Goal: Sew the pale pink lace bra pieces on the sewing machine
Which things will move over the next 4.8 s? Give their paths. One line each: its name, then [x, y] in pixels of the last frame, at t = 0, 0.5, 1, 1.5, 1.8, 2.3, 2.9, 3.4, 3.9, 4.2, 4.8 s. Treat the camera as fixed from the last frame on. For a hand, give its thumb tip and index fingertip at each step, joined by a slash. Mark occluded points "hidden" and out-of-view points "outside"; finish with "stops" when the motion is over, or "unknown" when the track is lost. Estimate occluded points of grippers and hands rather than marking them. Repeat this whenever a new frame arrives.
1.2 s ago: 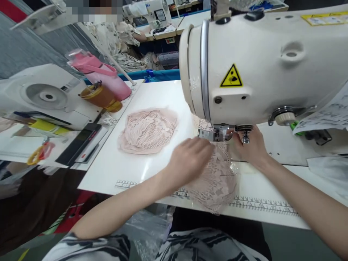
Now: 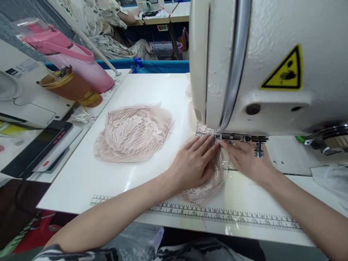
pale pink lace bra piece: [206, 170] [205, 170] [203, 158] [205, 155] [205, 152] [205, 152] [201, 148] [200, 146] [200, 145] [201, 146] [203, 143]
left hand: [211, 163]/[220, 145] [211, 161]/[219, 143] [215, 196]/[211, 194] [191, 184]/[195, 182] [206, 179]/[206, 171] [212, 176]/[207, 178] [203, 163]/[204, 172] [210, 165]/[218, 150] [210, 165]/[218, 150] [216, 166]/[220, 149] [217, 166]/[220, 149]
right hand: [227, 150]/[219, 142] [229, 147]/[219, 142] [231, 162]/[224, 167] [223, 178]/[224, 172] [225, 170]/[224, 169] [235, 159]/[228, 169] [225, 166]/[221, 170] [228, 162]/[220, 166] [226, 162]/[219, 165] [227, 160]/[222, 162] [228, 154]/[226, 156]

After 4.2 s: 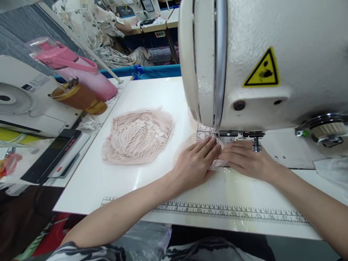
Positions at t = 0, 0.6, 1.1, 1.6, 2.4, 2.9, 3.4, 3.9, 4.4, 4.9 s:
pale pink lace bra piece: [201, 144] [203, 142] [198, 142] [198, 140] [198, 137] [199, 136] [198, 135] [196, 135] stops
left hand: [217, 164]/[220, 147] [218, 163]/[221, 147] [209, 162]/[214, 148] [207, 158]/[213, 144] [211, 159]/[215, 144] [212, 155]/[217, 141] [208, 155]/[214, 150] [208, 154]/[216, 145] [208, 155]/[215, 144] [210, 155]/[216, 142]
right hand: [228, 157]/[223, 159] [228, 151]/[226, 153] [223, 158]/[216, 160] [219, 156]/[216, 157] [229, 145]/[222, 148] [229, 142]/[221, 143] [230, 145]/[219, 148] [226, 151]/[219, 156] [222, 153]/[216, 155] [225, 149]/[220, 154]

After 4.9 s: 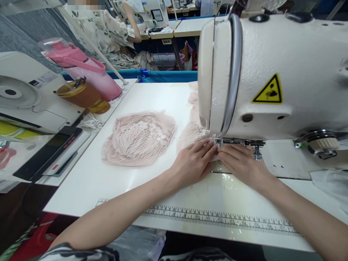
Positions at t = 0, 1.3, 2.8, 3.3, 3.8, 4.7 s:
right hand: [226, 156]/[220, 159] [226, 154]/[218, 157] [220, 160]/[214, 164] unknown

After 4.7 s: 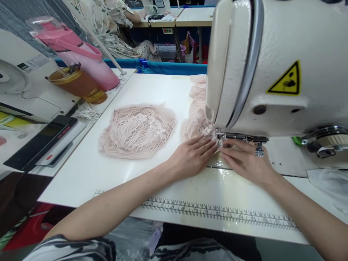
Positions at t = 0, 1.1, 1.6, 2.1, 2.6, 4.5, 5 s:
pale pink lace bra piece: [201, 131] [198, 129] [199, 130] [198, 129] [196, 117] hidden hidden
left hand: [211, 158]/[219, 148] [210, 155]/[215, 143] [213, 157]/[216, 144] [213, 154]/[217, 142] [213, 127]/[210, 129] unknown
right hand: [224, 155]/[221, 151] [221, 154]/[219, 142] [219, 157]/[217, 148] [221, 154]/[218, 144] [227, 151]/[223, 146] unknown

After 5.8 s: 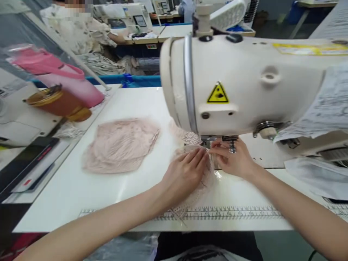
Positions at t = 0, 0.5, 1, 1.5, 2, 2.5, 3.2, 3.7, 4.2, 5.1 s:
pale pink lace bra piece: [195, 181] [189, 171] [188, 170] [187, 170] [187, 168] [187, 155] [187, 155] [186, 153] stops
left hand: [201, 167]/[207, 155] [199, 160]/[204, 148] [199, 157]/[204, 146] [198, 156]/[203, 146] [198, 164]/[199, 155] [177, 177]/[178, 172] [196, 161]/[201, 158] [194, 166]/[204, 152] [194, 164]/[203, 151] [201, 165]/[205, 150]
right hand: [218, 152]/[209, 153] [217, 154]/[207, 151] [216, 155]/[204, 150] [216, 153]/[205, 149] [215, 156]/[206, 157] [208, 165]/[207, 167] [206, 159]/[204, 164] [207, 162]/[199, 166] [209, 159]/[200, 165] unknown

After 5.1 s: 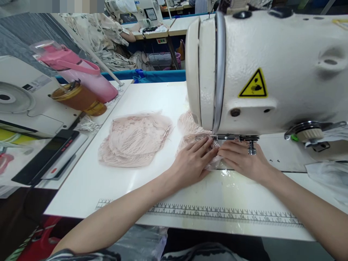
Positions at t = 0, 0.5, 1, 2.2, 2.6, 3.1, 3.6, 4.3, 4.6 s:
left hand: [213, 164]/[218, 148] [211, 162]/[218, 147] [201, 160]/[213, 149] [209, 162]/[212, 146] [207, 161]/[209, 165] [210, 166]/[215, 150] [212, 166]/[215, 150] [208, 161]/[216, 151] [203, 158]/[212, 150]

